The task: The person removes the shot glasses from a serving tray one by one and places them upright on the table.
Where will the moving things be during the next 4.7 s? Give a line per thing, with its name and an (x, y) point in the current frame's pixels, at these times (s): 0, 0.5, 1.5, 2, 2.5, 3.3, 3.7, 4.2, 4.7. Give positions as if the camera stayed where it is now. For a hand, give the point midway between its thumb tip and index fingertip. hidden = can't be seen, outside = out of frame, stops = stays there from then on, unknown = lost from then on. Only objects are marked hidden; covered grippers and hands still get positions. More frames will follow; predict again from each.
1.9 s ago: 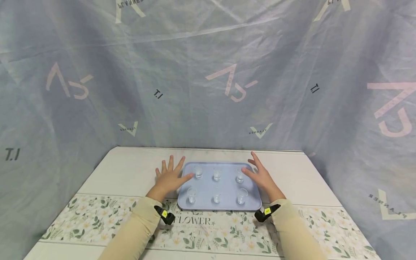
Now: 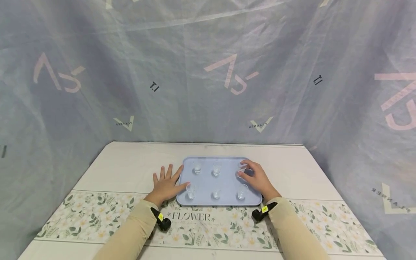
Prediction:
clear shot glass: (241, 171) (241, 171) (249, 163) (264, 160) (275, 161) (292, 164) (296, 166) stops
right hand: (240, 170) (240, 169) (248, 161) (263, 158) (275, 159) (292, 162) (296, 164) stops

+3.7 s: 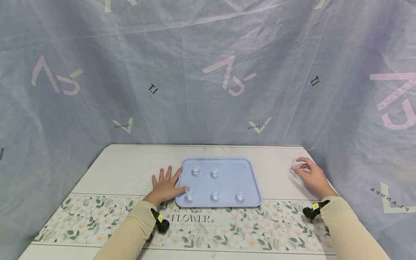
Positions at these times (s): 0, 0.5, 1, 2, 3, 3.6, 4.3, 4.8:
right hand: (295, 164) (297, 165) (298, 164) (292, 157) (263, 163) (253, 172) (246, 183) (243, 189)

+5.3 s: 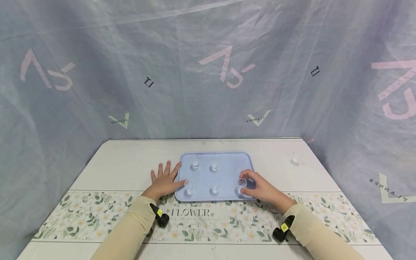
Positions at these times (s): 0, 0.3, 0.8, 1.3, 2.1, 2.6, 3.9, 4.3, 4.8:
clear shot glass: (240, 186) (241, 186) (241, 186) (246, 179) (258, 165) (265, 159) (272, 157) stops
right hand: (240, 185) (240, 187) (240, 186) (246, 177) (258, 163) (266, 157) (274, 155) stops

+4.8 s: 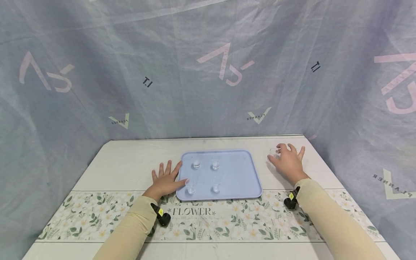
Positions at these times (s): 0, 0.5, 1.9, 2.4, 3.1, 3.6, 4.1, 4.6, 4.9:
clear shot glass: (215, 164) (215, 164) (215, 164) (215, 164) (216, 163) (216, 162) (222, 162) (236, 162) (245, 160)
right hand: (274, 152) (266, 146) (224, 157) (219, 160) (216, 161) (216, 161) (221, 160) (235, 161) (244, 159)

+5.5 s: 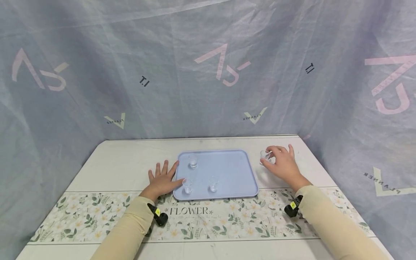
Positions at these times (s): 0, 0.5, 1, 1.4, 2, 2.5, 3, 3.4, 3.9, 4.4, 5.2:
clear shot glass: (265, 157) (284, 158) (296, 161) (298, 163) stops
right hand: (265, 156) (285, 156) (297, 159) (300, 161) (299, 163) (299, 156) (279, 150) (255, 152) (224, 167) (212, 180) (212, 183)

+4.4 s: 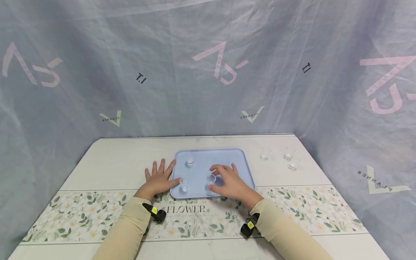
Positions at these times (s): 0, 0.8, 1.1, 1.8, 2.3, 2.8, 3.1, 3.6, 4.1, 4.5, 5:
clear shot glass: (211, 183) (211, 182) (216, 179) (239, 170) (255, 164) (265, 161) (268, 162) (270, 164) stops
right hand: (210, 179) (209, 181) (214, 177) (238, 167) (255, 161) (266, 159) (270, 159) (272, 161) (273, 161) (272, 159) (271, 152)

